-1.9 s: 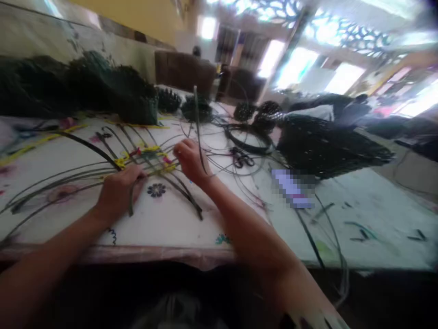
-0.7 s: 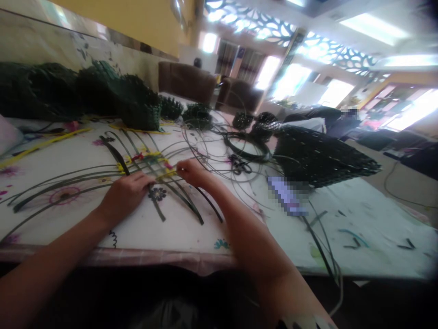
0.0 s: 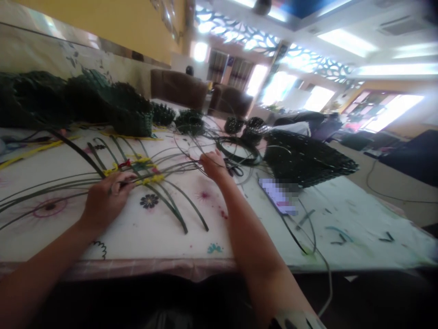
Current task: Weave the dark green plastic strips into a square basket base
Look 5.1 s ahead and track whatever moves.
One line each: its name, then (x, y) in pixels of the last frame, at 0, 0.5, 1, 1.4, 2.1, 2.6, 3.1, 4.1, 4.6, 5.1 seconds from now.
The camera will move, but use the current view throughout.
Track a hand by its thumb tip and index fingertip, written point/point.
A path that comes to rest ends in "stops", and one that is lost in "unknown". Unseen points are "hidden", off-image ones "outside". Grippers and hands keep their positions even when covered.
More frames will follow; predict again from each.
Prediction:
woven basket base of green strips with yellow ties: (137, 171) (134, 168) (130, 171) (133, 173) (136, 173) (133, 173) (131, 180) (141, 176) stops
long thin green plastic strip: (212, 157) (221, 152) (204, 180) (211, 196) (207, 212) (209, 194) (208, 188) (211, 191) (213, 206) (215, 199)
left hand: (133, 183)/(134, 179) (124, 179)/(123, 178) (134, 182)/(133, 185) (138, 185)/(138, 188) (139, 183)/(139, 187) (139, 181)/(142, 181) (99, 200)/(104, 199) (138, 191)/(137, 192) (137, 192)/(135, 196) (141, 194)/(139, 198)
right hand: (200, 161)/(199, 165) (221, 155)/(212, 146) (143, 187)/(137, 190) (148, 192)/(144, 195) (146, 195)/(142, 191) (150, 188)/(148, 191) (149, 186)/(148, 191) (151, 191)/(150, 195) (151, 196)/(148, 196) (152, 193)/(151, 194)

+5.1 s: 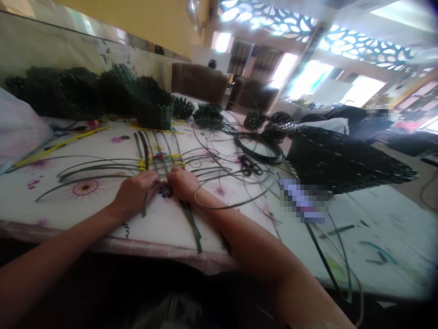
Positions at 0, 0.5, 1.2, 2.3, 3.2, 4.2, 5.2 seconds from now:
long thin green plastic strip: (231, 196) (232, 195) (235, 196) (237, 208) (236, 208) (239, 216) (233, 202)
right hand: (169, 183)/(168, 184) (171, 179)/(168, 177) (174, 181)/(169, 183) (176, 184)/(168, 185) (176, 185)/(171, 188) (175, 184)/(173, 190) (175, 177)/(182, 183)

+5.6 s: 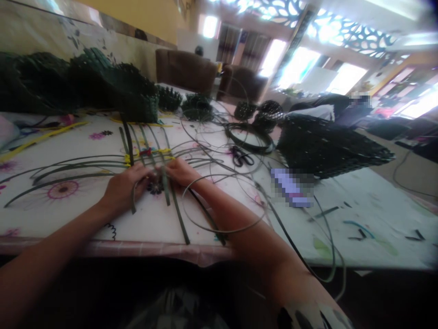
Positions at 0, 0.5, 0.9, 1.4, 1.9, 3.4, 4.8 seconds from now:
long thin green plastic strip: (223, 204) (230, 200) (236, 226) (236, 225) (238, 223) (232, 210) (231, 210)
left hand: (149, 178)/(151, 181) (151, 180)/(152, 183) (151, 180)/(152, 176) (151, 178)/(150, 181) (151, 178)/(148, 181) (131, 188)/(129, 194) (149, 174)/(146, 177)
right hand: (150, 166)/(172, 175) (155, 165)/(174, 179) (153, 168)/(165, 181) (165, 175)/(164, 180) (165, 176)/(164, 180) (165, 174)/(162, 175) (164, 173)/(162, 175)

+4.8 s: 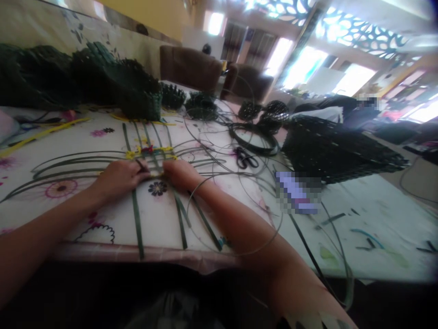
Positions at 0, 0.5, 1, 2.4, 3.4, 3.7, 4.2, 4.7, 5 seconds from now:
long thin green plastic strip: (234, 214) (236, 216) (234, 214) (232, 206) (236, 224) (240, 238) (242, 243) (242, 236) (238, 228)
left hand: (151, 174)/(148, 177) (154, 179)/(152, 179) (150, 180)/(158, 176) (160, 179)/(159, 178) (164, 176)/(158, 177) (163, 174)/(162, 171) (164, 174)/(161, 173) unknown
right hand: (166, 173)/(164, 175) (166, 174)/(165, 176) (167, 173)/(165, 175) (167, 172)/(166, 175) (172, 173)/(168, 178) (172, 172)/(159, 171) (168, 172)/(160, 170) (170, 166)/(164, 169) (173, 170)/(168, 165)

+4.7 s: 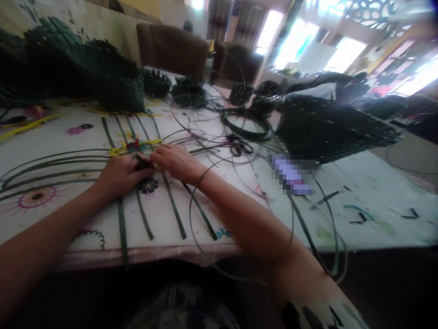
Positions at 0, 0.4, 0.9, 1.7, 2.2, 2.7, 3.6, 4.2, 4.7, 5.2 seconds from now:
long thin green plastic strip: (240, 224) (235, 216) (238, 218) (240, 211) (228, 200) (227, 203) (225, 209) (233, 213) (240, 206) (238, 208)
right hand: (158, 160)/(152, 163) (163, 164)/(157, 159) (167, 166)/(159, 161) (166, 160)/(164, 164) (155, 170)/(155, 173) unknown

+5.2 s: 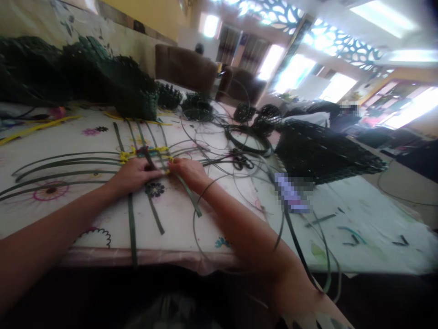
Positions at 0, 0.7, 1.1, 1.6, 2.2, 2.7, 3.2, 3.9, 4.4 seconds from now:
long thin green plastic strip: (238, 219) (239, 202) (239, 199) (239, 206) (248, 224) (254, 231) (251, 232) (250, 222) (243, 214)
left hand: (164, 173)/(161, 174) (162, 173)/(156, 177) (143, 158)/(143, 151) (160, 181)/(161, 179) (166, 178)/(162, 181) (169, 177)/(169, 174) (166, 179)/(166, 179) (170, 176)/(167, 179) (170, 176)/(166, 180)
right hand: (170, 167)/(169, 172) (171, 173)/(167, 173) (170, 175)/(167, 178) (167, 179)/(161, 180) (173, 178)/(167, 180) (184, 171)/(177, 176) (170, 169)/(168, 175) (183, 192)/(184, 192) (183, 165)/(183, 163)

